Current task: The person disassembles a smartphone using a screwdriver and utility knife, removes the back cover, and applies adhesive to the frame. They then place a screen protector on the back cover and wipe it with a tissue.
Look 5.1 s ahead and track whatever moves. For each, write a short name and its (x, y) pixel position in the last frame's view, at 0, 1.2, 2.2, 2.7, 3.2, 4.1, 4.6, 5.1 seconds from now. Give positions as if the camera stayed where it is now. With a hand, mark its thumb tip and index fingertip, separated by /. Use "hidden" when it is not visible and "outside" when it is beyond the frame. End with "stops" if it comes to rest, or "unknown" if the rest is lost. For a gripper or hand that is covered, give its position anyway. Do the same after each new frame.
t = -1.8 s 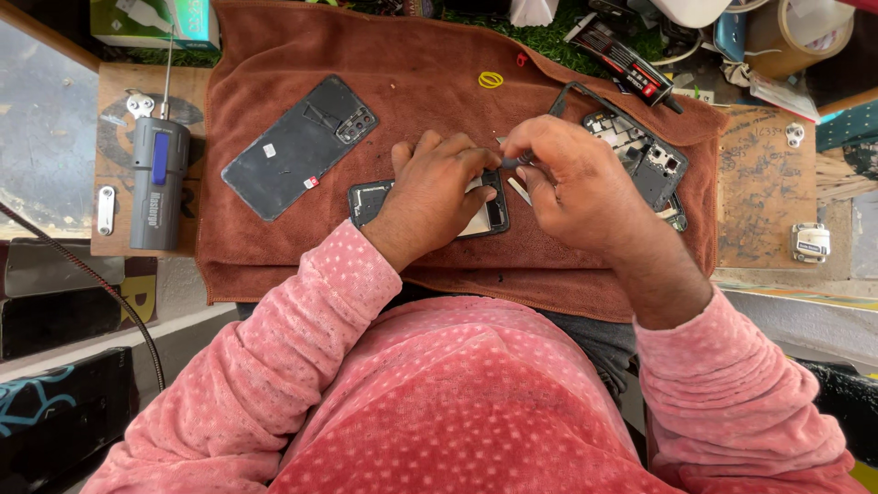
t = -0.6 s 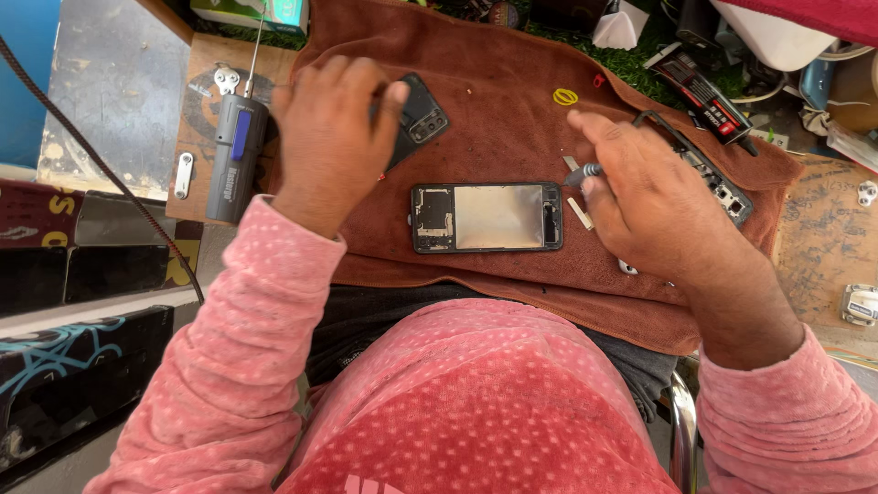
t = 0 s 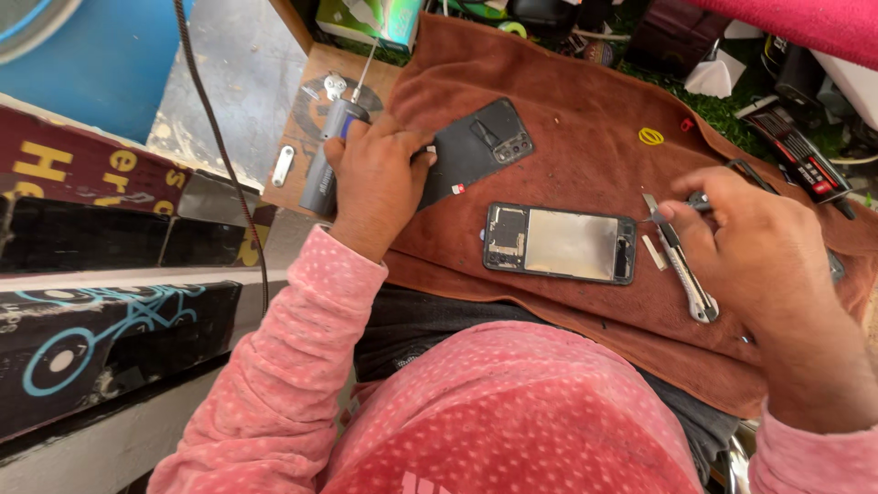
grey precision screwdriver: (682, 209) (661, 194) stops
black SIM tray: (483, 133) (483, 133) (481, 135) (469, 170) (468, 172) (462, 180) stops
red and white SIM card: (458, 188) (466, 192) (445, 162) (461, 170) (461, 172) hidden hidden hidden
left hand: (429, 156)/(428, 141) (462, 196)/(455, 197) (446, 164)/(445, 145) (457, 178)/(454, 158) (461, 182)/(459, 161) (454, 188)/(453, 175) (457, 184)/(454, 170) (455, 189)/(458, 179)
right hand: (659, 206)/(678, 177) (518, 146)/(531, 141) (485, 146)/(488, 136) (477, 178)/(468, 167) (477, 179)/(468, 173) stops

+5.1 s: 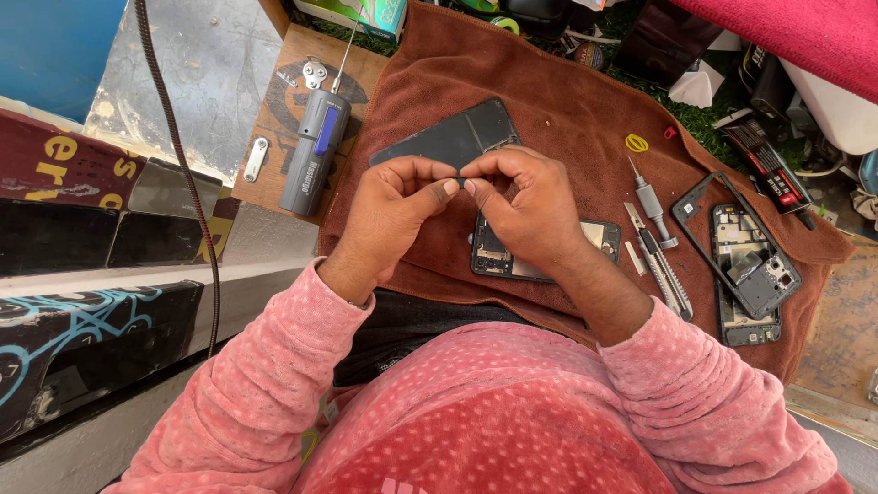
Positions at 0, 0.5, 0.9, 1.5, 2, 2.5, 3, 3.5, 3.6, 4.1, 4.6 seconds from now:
opened smartphone with printed screen film: (540, 252) (540, 252) (540, 252) (540, 252) (540, 252) (540, 252) (568, 235) (591, 191) (589, 198) (571, 200) (572, 188)
black SIM tray: (461, 181) (420, 134) (457, 160) (571, 243) (578, 256) (568, 266) (676, 268) (639, 264) (628, 267) (597, 274) (622, 258)
red and white SIM card: hidden hidden hidden hidden hidden hidden (677, 264) (633, 263) (622, 265) (593, 271) hidden
white SIM card: hidden (443, 177) (482, 199) (568, 255) (572, 260) hidden hidden hidden hidden hidden (611, 257)
left hand: (452, 188)/(455, 178) (407, 151)/(405, 144) (440, 174)/(440, 169) (552, 254)/(549, 248) (560, 269)/(560, 261) (564, 269)/(564, 262) (555, 261)/(586, 214) (612, 229)/(614, 179) (608, 249)/(604, 188) (590, 246)/(583, 184) (597, 234)/(582, 178)
right hand: (471, 184)/(469, 176) (464, 183)/(453, 163) (485, 207)/(487, 202) (576, 264)/(592, 221) (574, 268)/(577, 238) (569, 273)/(571, 265) (684, 265)/(698, 261) (644, 268)/(647, 264) (631, 270)/(633, 265) (596, 274)/(603, 270) (610, 269)/(630, 256)

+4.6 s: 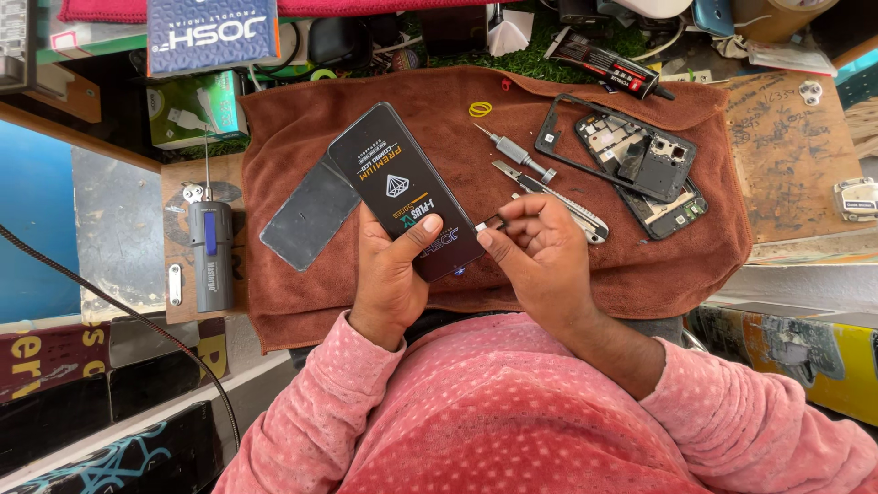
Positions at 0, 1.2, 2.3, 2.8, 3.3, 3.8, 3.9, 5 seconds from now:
opened smartphone with printed screen film: (406, 192) (432, 210) (460, 265) (430, 231) (425, 205) (426, 197) stops
left hand: (438, 220)/(405, 181) (453, 242)/(434, 196) (422, 257)/(439, 250) (408, 209)/(409, 188) (383, 192)/(412, 168) (360, 189)/(412, 167) (367, 190)/(414, 167) (371, 190)/(419, 172)
right hand: (487, 238)/(502, 217) (484, 240)/(477, 221) (491, 269)/(483, 244) (469, 271)/(475, 209) (462, 251)/(478, 183) (456, 258)/(469, 177) (457, 256)/(469, 176) (462, 252)/(464, 181)

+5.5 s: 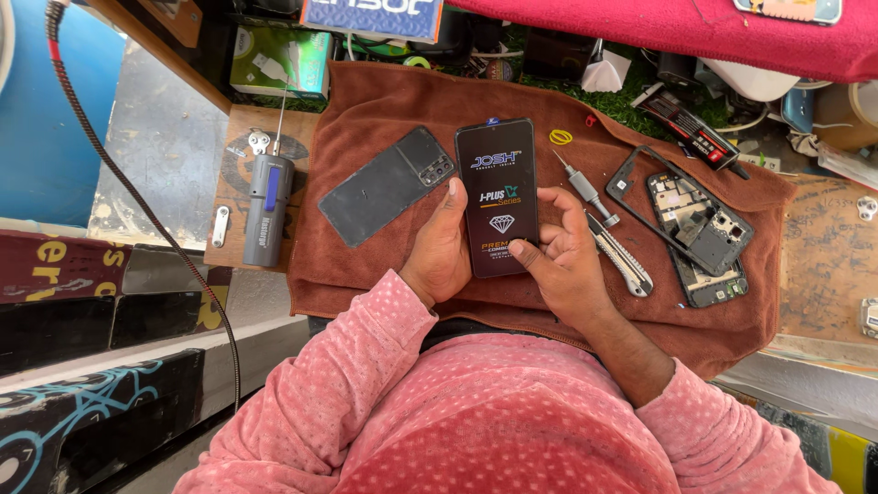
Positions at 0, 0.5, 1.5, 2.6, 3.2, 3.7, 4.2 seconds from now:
opened smartphone with printed screen film: (498, 199) (494, 199) (494, 200) (497, 200) (497, 204) (472, 224) (498, 240)
dark grey phone back cover: (386, 187) (386, 187) (386, 187) (386, 187) (386, 187) (386, 187) (405, 183)
left hand: (452, 178)/(497, 172) (488, 199)/(496, 181) (492, 199)/(497, 181) (482, 193)/(502, 178) (445, 178)/(498, 173) (356, 146)/(425, 132) (385, 219)/(364, 152)
right hand: (513, 244)/(536, 192) (511, 246)/(532, 194) (513, 247)/(533, 196) (517, 247)/(544, 193) (516, 250)/(534, 198) (531, 258)/(524, 237) (513, 290)/(504, 268)

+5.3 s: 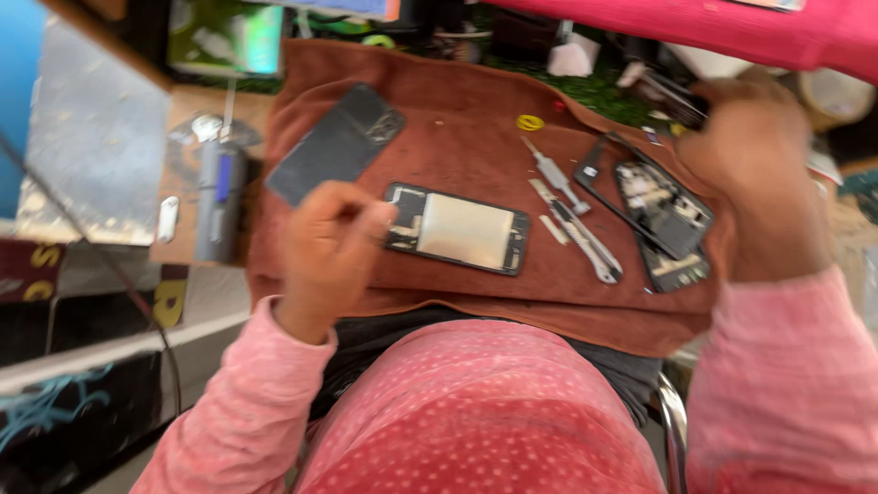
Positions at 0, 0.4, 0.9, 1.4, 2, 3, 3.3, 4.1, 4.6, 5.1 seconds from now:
black and red glue tube: (668, 92) (585, 295) (489, 265) (427, 220) (422, 224) (422, 228) (410, 234) (395, 254) (397, 259) (401, 265)
black glue cap with pin: (552, 248) (514, 265) (346, 192) (328, 189) (304, 185) (301, 176) stops
left hand: (386, 208)/(378, 210) (517, 258)/(511, 256) (341, 159)/(363, 189) (326, 176)/(316, 158) (322, 188)/(324, 155) (316, 179)/(311, 167) stops
right hand: (680, 136)/(699, 86) (586, 291)/(572, 248) (512, 278)/(506, 214) (435, 216)/(436, 183) (434, 217)/(430, 188) (432, 223)/(430, 194) (428, 228)/(422, 203) (422, 249)/(414, 222) (424, 254)/(415, 229) (431, 259)/(421, 236)

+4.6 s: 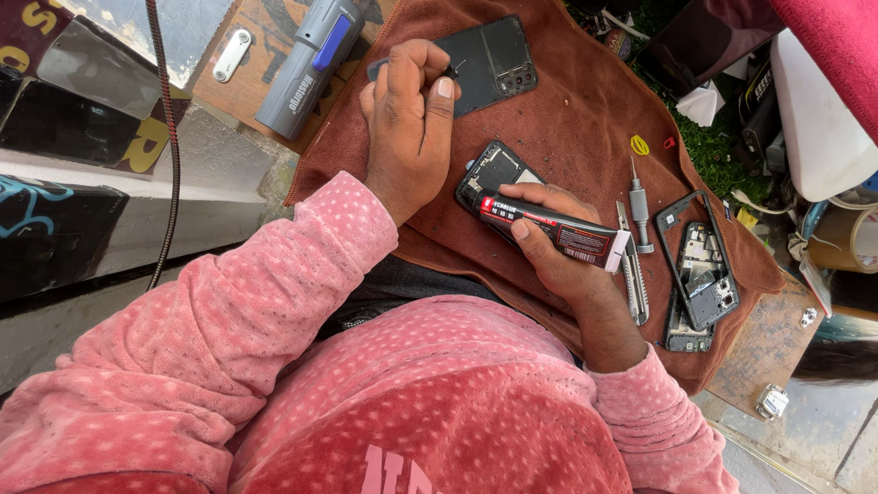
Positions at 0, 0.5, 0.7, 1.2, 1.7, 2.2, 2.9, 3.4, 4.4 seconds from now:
black and red glue tube: (553, 229) (556, 239) (560, 241) (579, 265) (611, 289) (633, 309) (656, 331) (662, 329) (681, 306)
right hand: (513, 224)/(507, 192) (517, 232)/(511, 201) (523, 236)/(517, 206) (543, 259)/(537, 227) (575, 280)/(570, 249) (597, 298)/(592, 267) (621, 318)/(616, 288) (629, 315)/(623, 286) (652, 286)/(645, 263)

